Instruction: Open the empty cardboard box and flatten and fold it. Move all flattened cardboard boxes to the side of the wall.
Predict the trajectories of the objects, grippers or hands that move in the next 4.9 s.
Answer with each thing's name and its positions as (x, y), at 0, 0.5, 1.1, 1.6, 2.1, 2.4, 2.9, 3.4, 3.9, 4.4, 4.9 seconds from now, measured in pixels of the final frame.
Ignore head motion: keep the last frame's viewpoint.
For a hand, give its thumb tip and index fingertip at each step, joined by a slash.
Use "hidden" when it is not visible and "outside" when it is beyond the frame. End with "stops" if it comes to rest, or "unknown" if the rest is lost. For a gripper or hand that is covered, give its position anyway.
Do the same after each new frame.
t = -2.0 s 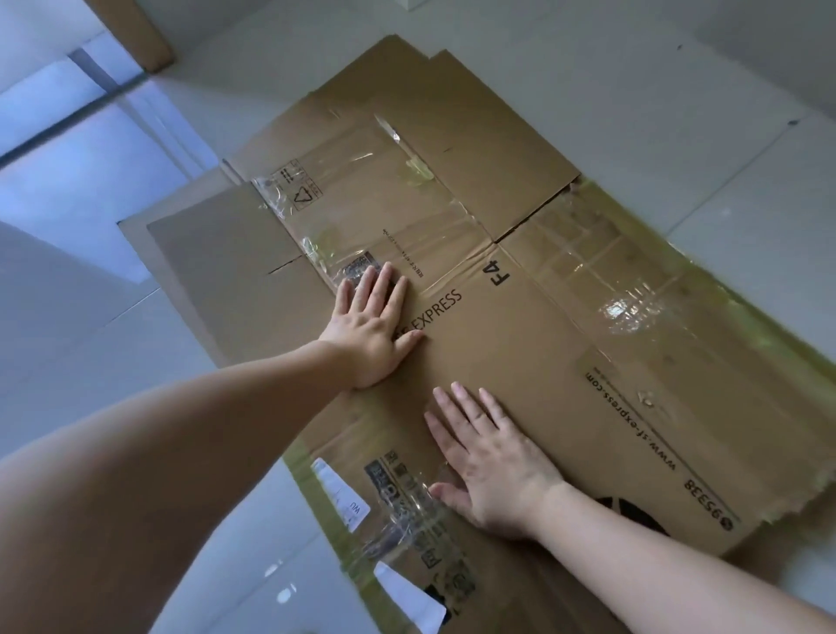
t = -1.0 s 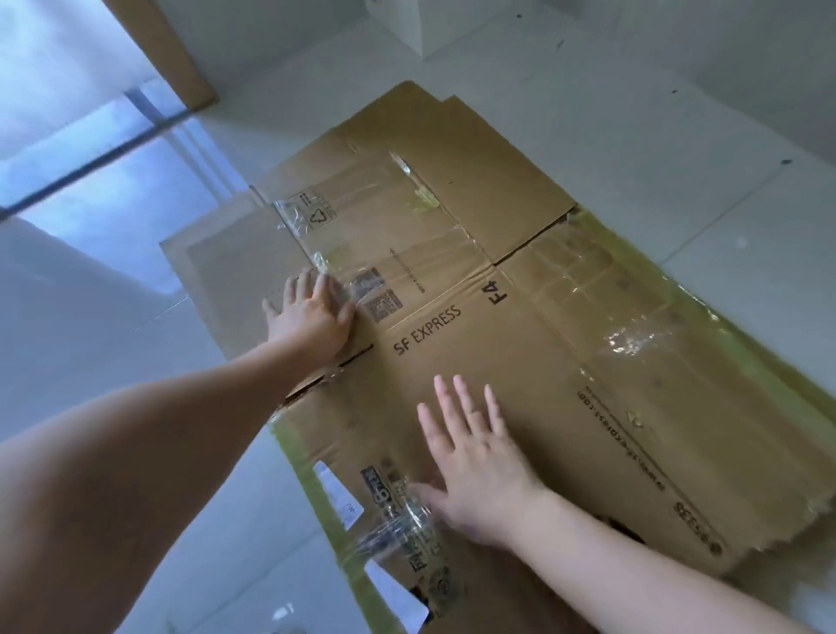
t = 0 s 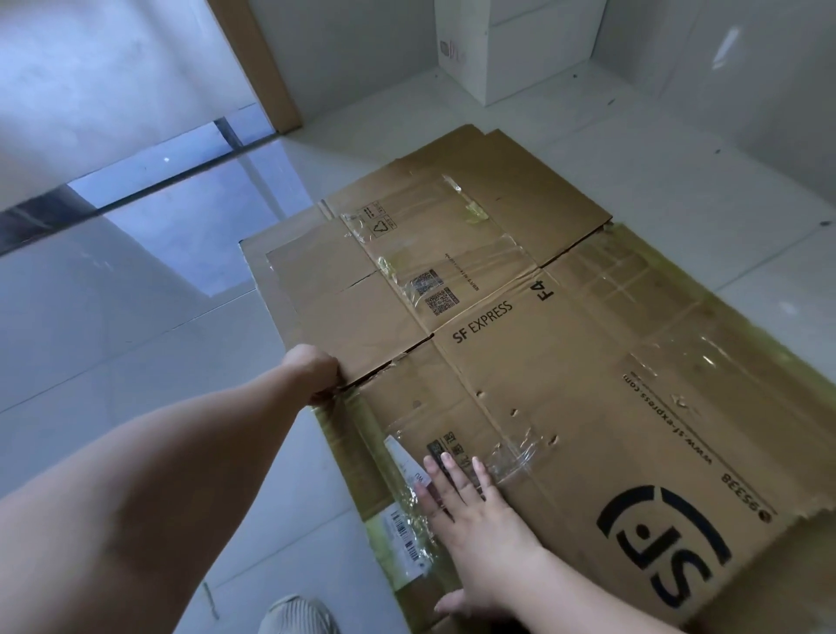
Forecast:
stack of flattened brown cardboard boxes: (522, 373) (542, 365) (501, 385) (496, 374) (492, 371) (501, 372) (493, 377) (486, 374) (509, 340) (602, 257) hidden
left hand: (328, 368)/(334, 380) (378, 415)/(369, 424) (303, 386)/(296, 384) (340, 358)/(299, 346) (377, 382)/(383, 336) (356, 397)/(387, 369) (308, 400)/(365, 377) (318, 379)/(361, 372) (369, 336)/(410, 329) (477, 194)/(525, 176) unknown
right hand: (425, 590)/(419, 470) (429, 569)/(416, 474) (366, 565)/(391, 474) (357, 535)/(416, 457) (492, 486)/(551, 444) (387, 483)/(427, 445) (364, 523)/(376, 444) (380, 585)/(383, 459) (501, 484)/(490, 407) (748, 356)/(696, 309) unknown

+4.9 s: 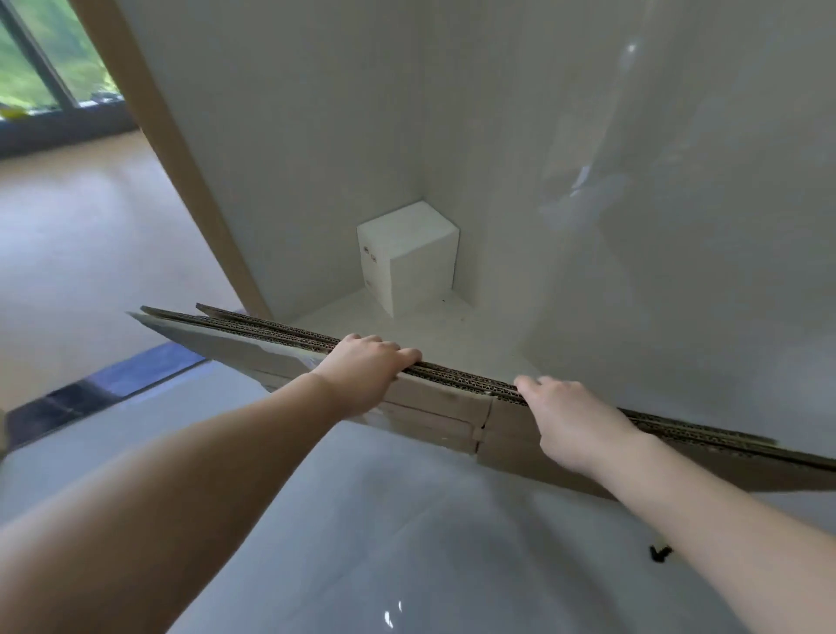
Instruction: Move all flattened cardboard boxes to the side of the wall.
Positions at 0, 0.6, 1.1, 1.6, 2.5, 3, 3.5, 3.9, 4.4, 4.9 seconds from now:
stack of flattened brown cardboard boxes: (477, 405) (165, 160) outside outside outside outside outside outside outside outside
left hand: (393, 366)/(418, 350) outside outside unknown
right hand: (558, 405)/(527, 396) outside/(238, 50) outside outside outside outside outside outside outside outside

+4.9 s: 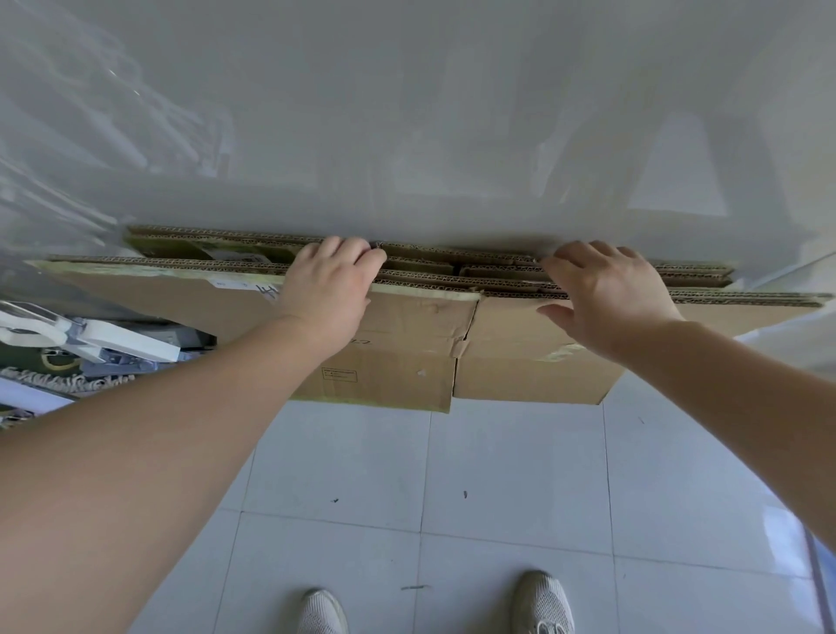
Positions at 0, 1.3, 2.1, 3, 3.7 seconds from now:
left hand: (365, 288)/(374, 247) (354, 296)/(357, 249) (386, 311)/(383, 250) (371, 280)/(370, 266) (368, 290)/(366, 254)
right hand: (555, 318)/(557, 272) (555, 313)/(553, 262) (551, 331)/(557, 271) (544, 295)/(548, 290) (563, 316)/(578, 274)

